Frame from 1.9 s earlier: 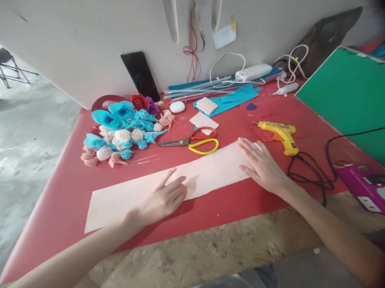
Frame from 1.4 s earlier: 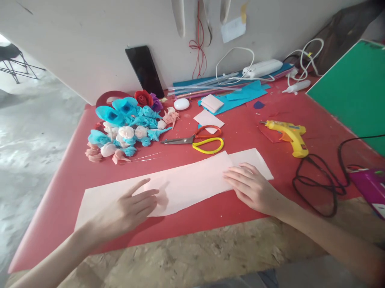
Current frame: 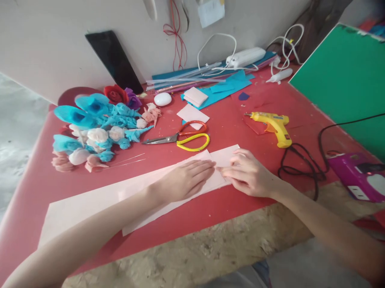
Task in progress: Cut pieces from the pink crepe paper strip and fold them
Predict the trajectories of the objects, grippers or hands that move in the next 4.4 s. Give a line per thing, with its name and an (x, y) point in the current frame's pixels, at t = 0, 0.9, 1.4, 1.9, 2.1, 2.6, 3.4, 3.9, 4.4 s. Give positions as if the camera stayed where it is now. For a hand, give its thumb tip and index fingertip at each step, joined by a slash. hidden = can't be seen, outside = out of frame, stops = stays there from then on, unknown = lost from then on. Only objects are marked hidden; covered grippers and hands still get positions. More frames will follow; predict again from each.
left hand: (204, 182)/(215, 172) (205, 182)/(215, 172) (204, 183)/(216, 173) (205, 187)/(217, 180) (202, 185)/(218, 181) (205, 186)/(218, 167) (209, 198)/(225, 184) (217, 195)/(234, 181) (214, 179)/(221, 170)
right hand: (231, 176)/(222, 177) (237, 181)/(230, 184) (238, 171)/(234, 178) (236, 164)/(227, 166) (236, 176)/(227, 180) (234, 183)/(225, 187) (240, 171)/(232, 176) (238, 164)/(230, 167) (236, 158)/(231, 154)

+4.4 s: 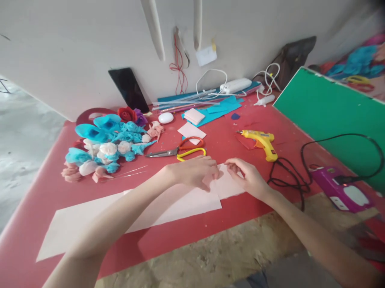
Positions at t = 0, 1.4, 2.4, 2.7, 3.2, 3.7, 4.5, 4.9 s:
shorter pink crepe paper piece: (173, 201) (193, 199) (182, 201) (183, 205) (181, 199) (182, 192) (180, 187) (183, 183)
left hand: (210, 190)/(217, 181) (161, 144)/(175, 158) (175, 155)/(169, 165) (179, 160)/(177, 167) (171, 153)/(173, 153) (165, 152)/(169, 156) (170, 157)/(176, 160) (153, 150)/(159, 157)
right hand: (230, 170)/(226, 166) (182, 142)/(184, 145) (184, 145)/(186, 149) (182, 159)/(185, 165) (182, 146)/(182, 146) (174, 146)/(175, 148) (174, 150)/(174, 154) (184, 138)/(183, 145)

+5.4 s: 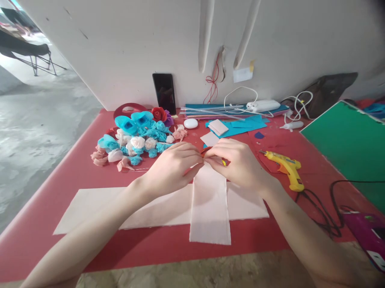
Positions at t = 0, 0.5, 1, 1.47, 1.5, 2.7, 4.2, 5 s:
shorter pink crepe paper piece: (210, 197) (212, 194) (209, 203) (207, 203) (207, 203) (209, 195) (208, 174) (207, 177)
left hand: (202, 162)/(203, 167) (189, 147)/(190, 149) (206, 168)/(208, 175) (201, 162)/(198, 168) (201, 162)/(198, 168) (209, 170)/(209, 168) (189, 154)/(192, 154) (187, 156)/(191, 158)
right hand: (210, 157)/(207, 162) (222, 150)/(219, 154) (211, 170)/(213, 174) (230, 154)/(233, 168) (230, 153)/(233, 167) (218, 145)/(217, 150) (217, 150)/(213, 149) (212, 151)/(203, 142)

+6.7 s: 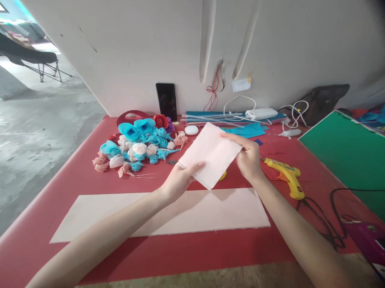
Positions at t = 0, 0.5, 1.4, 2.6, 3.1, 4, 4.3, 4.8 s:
shorter pink crepe paper piece: (210, 156) (210, 156) (211, 155) (212, 154) (211, 154) (216, 166) stops
left hand: (204, 161)/(204, 148) (205, 162)/(206, 151) (205, 162)/(206, 149) (205, 163)/(208, 153) (206, 162)/(208, 156) (210, 172)/(211, 165) stops
right hand: (233, 147)/(219, 138) (230, 142)/(223, 129) (227, 146)/(219, 136) (227, 145)/(220, 136) (226, 145)/(221, 133) (224, 163)/(220, 139) (226, 156)/(224, 136) (234, 149)/(235, 146)

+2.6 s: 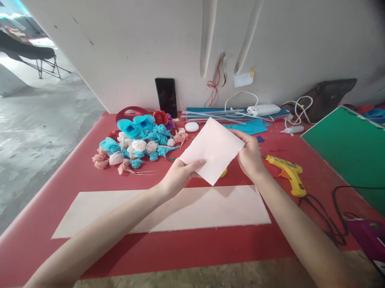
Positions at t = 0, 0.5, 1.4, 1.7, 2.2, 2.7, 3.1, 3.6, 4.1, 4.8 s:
shorter pink crepe paper piece: (212, 151) (211, 151) (217, 163) stops
left hand: (206, 160)/(208, 150) (206, 159)/(209, 152) (210, 169)/(212, 162) stops
right hand: (228, 141)/(221, 132) (227, 141)/(222, 129) (225, 160)/(221, 135) (227, 153)/(225, 132) (236, 145)/(236, 143) (235, 150)/(231, 150) (235, 152)/(230, 145) (237, 150)/(231, 147) (238, 153)/(232, 147) (241, 154)/(228, 136)

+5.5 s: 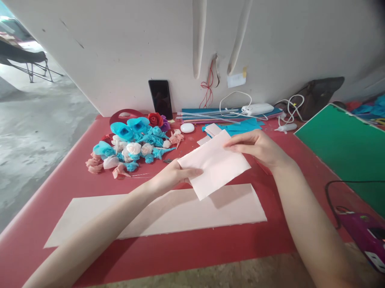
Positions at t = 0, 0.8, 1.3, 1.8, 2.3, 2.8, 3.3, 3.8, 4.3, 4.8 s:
shorter pink crepe paper piece: (214, 165) (214, 164) (216, 167) (208, 203) (211, 208) (209, 210) (193, 193) (204, 211) (194, 194) (223, 176)
left hand: (203, 172)/(206, 165) (203, 172)/(206, 166) (202, 169)/(205, 174) (201, 171)/(201, 176) (203, 180)/(210, 183) (206, 182)/(209, 196) (193, 170)/(194, 183) (205, 183)/(208, 197) (197, 166)/(198, 179) (202, 177)/(211, 178)
right hand: (229, 149)/(224, 146) (234, 139)/(224, 128) (230, 143)/(226, 154) (210, 178)/(209, 188) (211, 182)/(211, 193) unknown

